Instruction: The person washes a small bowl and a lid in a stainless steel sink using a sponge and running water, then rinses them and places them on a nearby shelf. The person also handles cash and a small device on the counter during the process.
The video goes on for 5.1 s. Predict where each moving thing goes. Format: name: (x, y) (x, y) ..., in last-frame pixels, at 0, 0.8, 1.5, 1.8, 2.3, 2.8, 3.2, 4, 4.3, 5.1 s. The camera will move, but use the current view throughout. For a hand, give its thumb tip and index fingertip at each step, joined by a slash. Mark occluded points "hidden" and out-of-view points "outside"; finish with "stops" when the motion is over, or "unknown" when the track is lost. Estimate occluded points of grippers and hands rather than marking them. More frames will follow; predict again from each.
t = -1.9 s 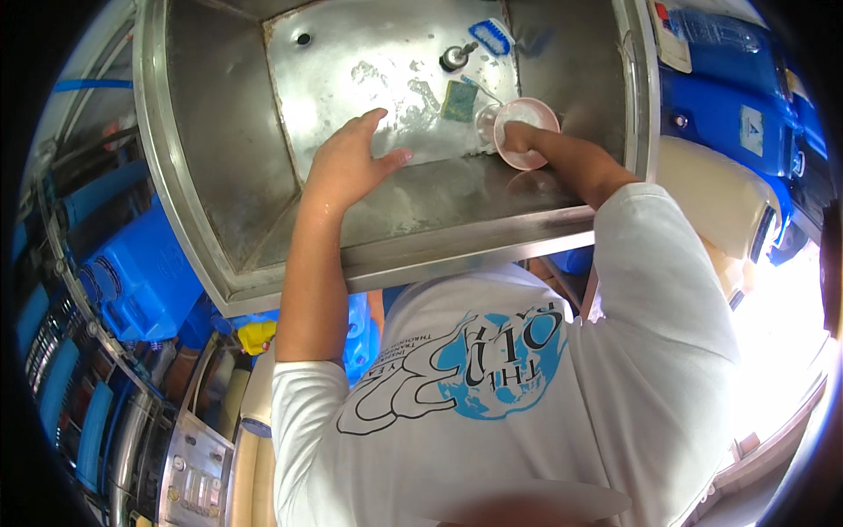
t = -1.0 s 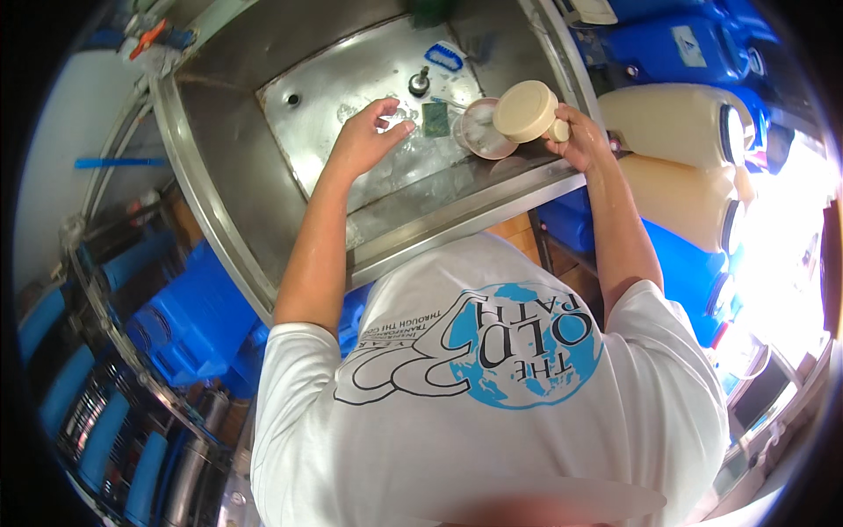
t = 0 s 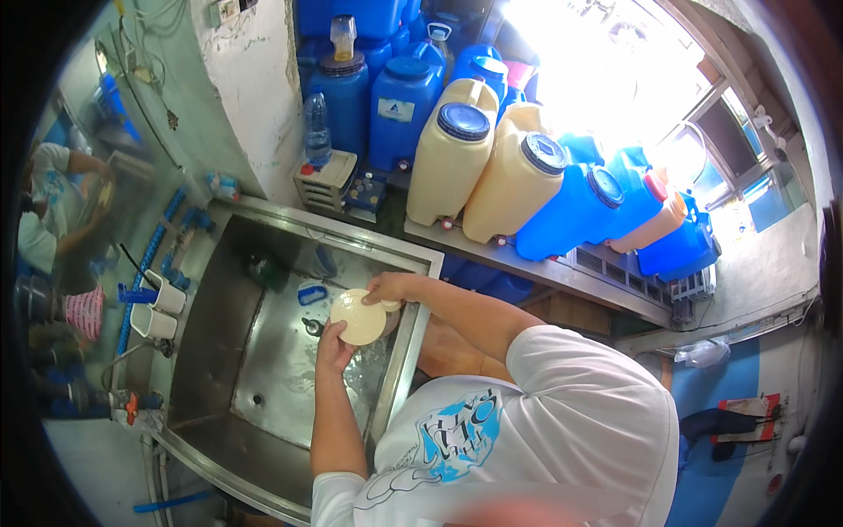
large beige jug lid: (357, 316) (312, 391) (321, 420) (322, 411) (322, 384) (290, 361) (287, 358) (238, 345) (243, 334) (253, 348)
small beige cap: (391, 303) (386, 309) (382, 314) (369, 324) (341, 347) (322, 352) (306, 352) hidden hidden (265, 343)
left hand: (343, 319)/(345, 304) (318, 397)/(315, 400) (330, 425)/(326, 426) (330, 419)/(322, 417) (303, 399)/(306, 392) (189, 390)/(172, 395) (139, 395)/(150, 396) (237, 343)/(238, 343) (254, 334)/(236, 333) (219, 335)/(233, 325)
right hand: (363, 305)/(367, 297) (370, 316)/(370, 315) (370, 326)/(371, 327) (378, 302)/(374, 296) (317, 352)/(323, 359) (293, 357)/(292, 356) (277, 352)/(278, 354) (242, 343)/(239, 345) (243, 317)/(235, 333) (230, 340)/(232, 348)

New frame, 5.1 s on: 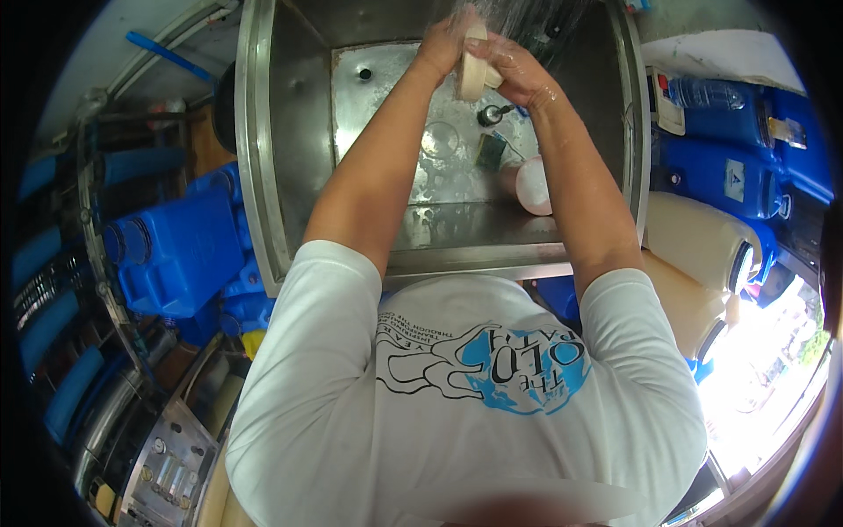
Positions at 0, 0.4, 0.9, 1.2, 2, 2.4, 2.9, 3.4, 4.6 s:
large beige jug lid: (472, 62) (380, 110) (343, 95) (348, 101) (347, 98) (381, 84) (474, 43) (450, 54) (465, 31)
small beige cap: (491, 78) (462, 91) (439, 103) (448, 106) (467, 112) hidden hidden hidden hidden
clear plastic inner lid: (440, 140) (440, 140) (440, 140) (432, 148) hidden hidden (554, 65) (456, 36) hidden
left hand: (472, 13)/(480, 26) (378, 98)/(376, 95) (356, 106)/(341, 104) (358, 106)/(344, 111) (364, 105)/(349, 108) (393, 102)/(394, 97) (456, 84)/(463, 81) (431, 85)/(433, 74) outside
right hand: (477, 31)/(460, 33) (465, 68)/(453, 71) (432, 96)/(429, 99) (438, 141)/(442, 121) (454, 113)/(451, 110) (486, 75)/(485, 65) (561, 99)/(563, 87) (476, 86)/(467, 65) (468, 9)/(454, 9)

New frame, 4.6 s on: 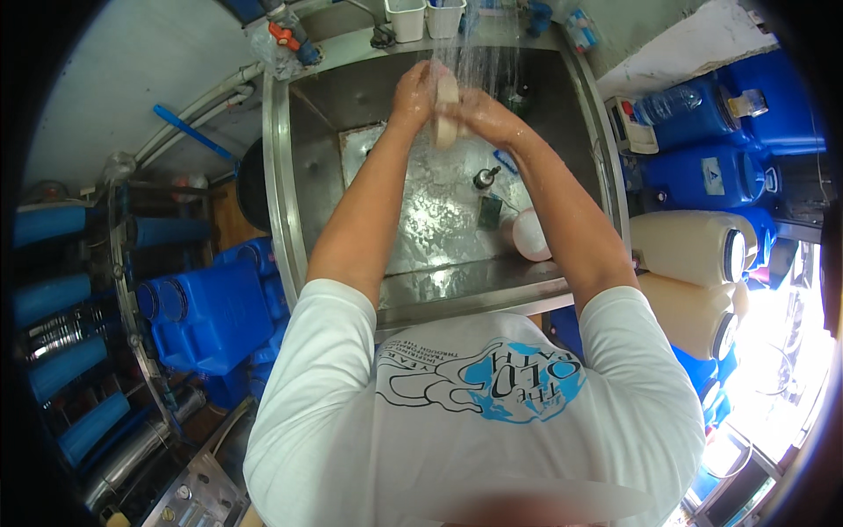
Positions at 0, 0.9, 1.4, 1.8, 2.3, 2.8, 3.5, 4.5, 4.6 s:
large beige jug lid: (447, 109) (454, 87) (457, 109) (446, 90) (419, 116) (441, 126) (489, 68) (438, 131) (439, 132)
small beige cap: hidden hidden (500, 151) (462, 101) (438, 97) (407, 94) (539, 107) (469, 157) (471, 159)
left hand: (444, 74)/(447, 74) (427, 91)/(441, 88) (424, 86)/(434, 76) (450, 98)/(458, 95) (381, 105)/(409, 105) (399, 107)/(422, 110) (460, 46)/(473, 54) (430, 144)/(418, 111) (433, 145)/(419, 111)
right hand: (443, 92)/(434, 92) (469, 62)/(456, 61) (496, 123)/(480, 122) (469, 64)/(450, 73) (442, 86)/(429, 86) (412, 93)/(406, 83) (541, 87)/(532, 89) (462, 137)/(456, 136) (464, 138)/(458, 136)

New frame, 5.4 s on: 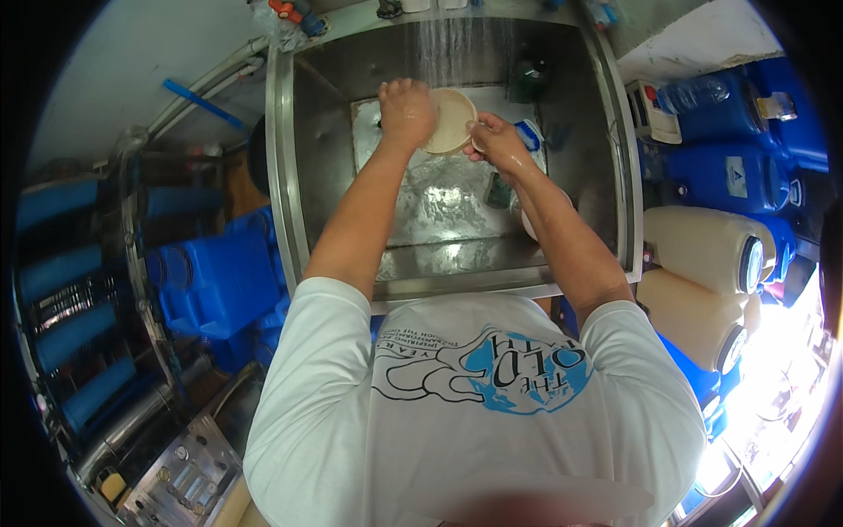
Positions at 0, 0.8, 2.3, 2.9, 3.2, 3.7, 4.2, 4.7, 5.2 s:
large beige jug lid: (445, 120) (429, 124) (432, 102) (434, 114) (420, 113) (460, 110) (473, 91) (441, 98) (444, 83)
small beige cap: (477, 142) (469, 138) hidden (481, 92) (428, 88) hidden hidden hidden hidden
clear plastic inner lid: (444, 119) (340, 100) (441, 102) (434, 114) (420, 113) hidden hidden hidden hidden
left hand: (429, 95)/(420, 90) (310, 101)/(307, 95) (412, 94)/(389, 84) (419, 105)/(420, 103) (394, 97)/(404, 97) (436, 78)/(452, 85) (452, 75)/(463, 79) (430, 83)/(439, 78) (305, 17)/(352, 19)
right hand: (469, 123)/(465, 121) (460, 117)/(454, 118) (462, 104)/(451, 100) (467, 90)/(471, 78) (422, 75)/(418, 69) (453, 89)/(457, 83) (459, 129)/(460, 86) (457, 103)/(449, 79) (454, 112)/(434, 96)

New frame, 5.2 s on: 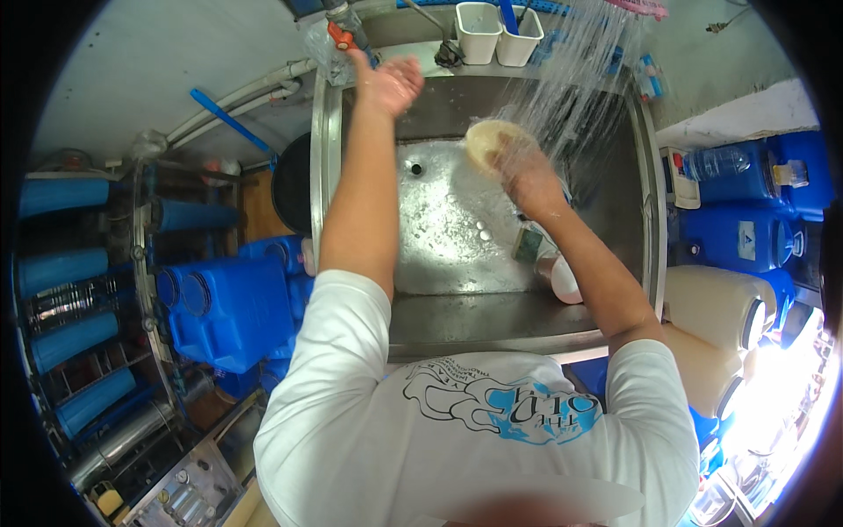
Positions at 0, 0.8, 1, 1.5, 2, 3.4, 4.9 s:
large beige jug lid: (499, 148) (514, 206) (529, 195) (519, 121) (564, 67) (469, 175) (534, 231)
left hand: (356, 50)/(404, 60) (460, 128)/(457, 124) (517, 201)/(522, 177) (516, 136)/(505, 113) (559, 79)/(552, 52) (475, 176)/(467, 162) (534, 239)/(528, 223)
right hand: (506, 178)/(489, 161) (535, 207)/(528, 190) (563, 180)/(562, 175) (543, 218)/(546, 213) (522, 209)/(519, 204) (534, 440)/(538, 436) (703, 481)/(705, 482)

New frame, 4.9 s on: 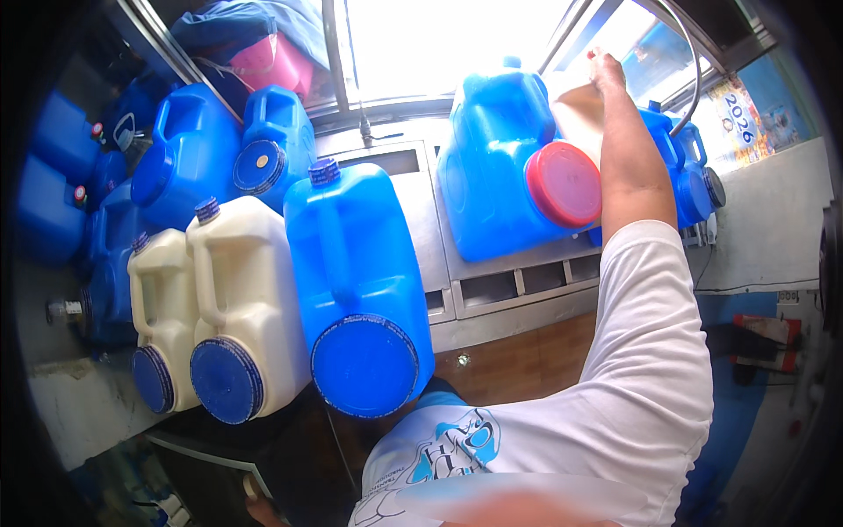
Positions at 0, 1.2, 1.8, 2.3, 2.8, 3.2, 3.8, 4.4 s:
large beige jug lid: (252, 489) (253, 491) (256, 502) (252, 496) (250, 498) (251, 512) stops
left hand: (255, 492)/(249, 492) (255, 495)/(253, 496) (256, 505)/(250, 509) (252, 501)/(249, 506) (257, 513)/(248, 506) outside/(245, 513) (248, 526)/(250, 502) (269, 519)/(240, 508)
right hand: (588, 64)/(590, 56) (591, 66)/(600, 64) (577, 71)/(591, 60) (576, 57)/(602, 50) (253, 483)/(216, 415) (251, 515)/(238, 498) (260, 505)/(248, 490) (246, 503)/(247, 496)

